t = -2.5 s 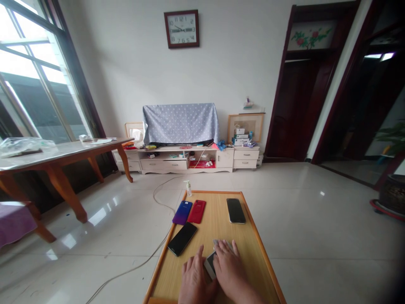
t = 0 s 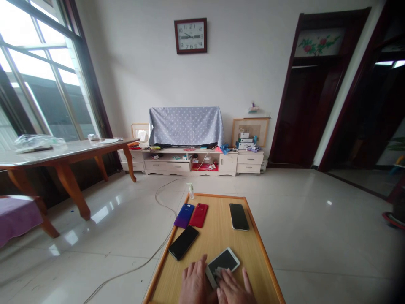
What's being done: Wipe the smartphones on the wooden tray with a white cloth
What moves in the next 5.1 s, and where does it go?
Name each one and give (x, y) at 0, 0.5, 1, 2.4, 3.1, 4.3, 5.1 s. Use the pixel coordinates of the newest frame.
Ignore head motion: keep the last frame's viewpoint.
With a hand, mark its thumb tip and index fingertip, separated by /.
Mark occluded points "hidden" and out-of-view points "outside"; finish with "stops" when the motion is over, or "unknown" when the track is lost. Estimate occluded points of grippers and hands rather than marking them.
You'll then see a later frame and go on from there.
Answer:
white cloth: (220, 272) (209, 262) (208, 265) (216, 274) (223, 254) (215, 271) (224, 254)
left hand: (212, 285)/(206, 257) (208, 280)/(203, 253) (207, 278)/(204, 255) (210, 284)/(205, 257) (214, 285)/(205, 257) (212, 282)/(206, 257) (213, 286)/(207, 258)
right hand: (220, 286)/(215, 277) (213, 271)/(205, 262) (211, 275)/(203, 264) (216, 287)/(212, 276) (217, 268)/(215, 259) (220, 283)/(211, 275) (224, 277)/(219, 262)

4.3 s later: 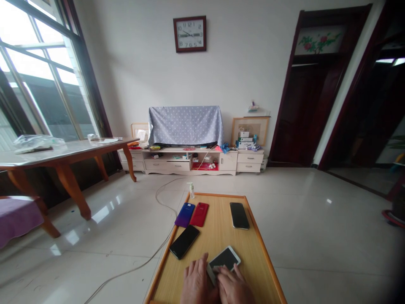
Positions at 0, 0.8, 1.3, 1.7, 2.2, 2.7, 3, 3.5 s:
white cloth: (216, 270) (226, 254) (228, 257) (229, 260) (217, 258) (210, 262) (217, 257) (221, 258)
left hand: (214, 282)/(207, 256) (215, 286)/(209, 258) (212, 285)/(209, 257) (213, 286)/(208, 257) (212, 285)/(207, 254) (206, 277)/(210, 258) (209, 284)/(209, 257) (212, 282)/(207, 256)
right hand: (222, 283)/(213, 275) (226, 276)/(221, 261) (241, 264)/(235, 259) (238, 255)/(234, 252) (223, 264)/(217, 264) (210, 264)/(209, 260) (222, 258)/(217, 257) (214, 277)/(212, 263)

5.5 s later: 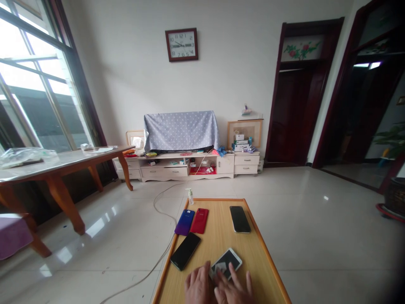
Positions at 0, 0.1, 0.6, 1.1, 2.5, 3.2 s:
white cloth: (220, 269) (232, 256) (231, 257) (228, 255) (217, 259) (227, 249)
left hand: (215, 291)/(208, 264) (216, 292)/(208, 264) (216, 292)/(208, 264) (215, 290)/(208, 263) (211, 283)/(206, 261) (215, 291)/(206, 260)
right hand: (215, 288)/(211, 276) (225, 273)/(222, 262) (225, 271)/(222, 259) (223, 267)/(219, 258) (213, 273)/(210, 263) (223, 258)/(223, 247)

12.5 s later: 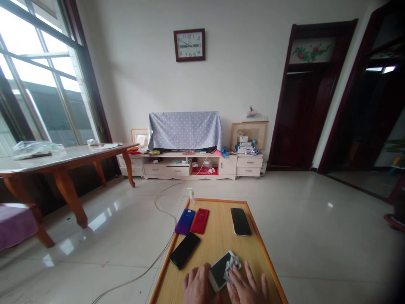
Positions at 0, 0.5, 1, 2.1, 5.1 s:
white cloth: (232, 265) (235, 266) (232, 258) (220, 255) (237, 262)
right hand: (226, 281)/(226, 269) (230, 281)/(230, 268) (229, 274)/(228, 261) (218, 268)/(215, 259) (235, 278)/(232, 267)

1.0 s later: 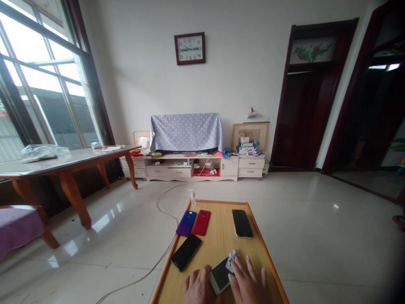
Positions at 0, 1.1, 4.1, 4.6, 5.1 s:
white cloth: (232, 260) (220, 257) (238, 263) (232, 263) (223, 273)
right hand: (230, 276)/(229, 262) (218, 269)/(216, 261) (235, 280)/(233, 269) (231, 282)/(227, 273) (229, 291)/(221, 288)

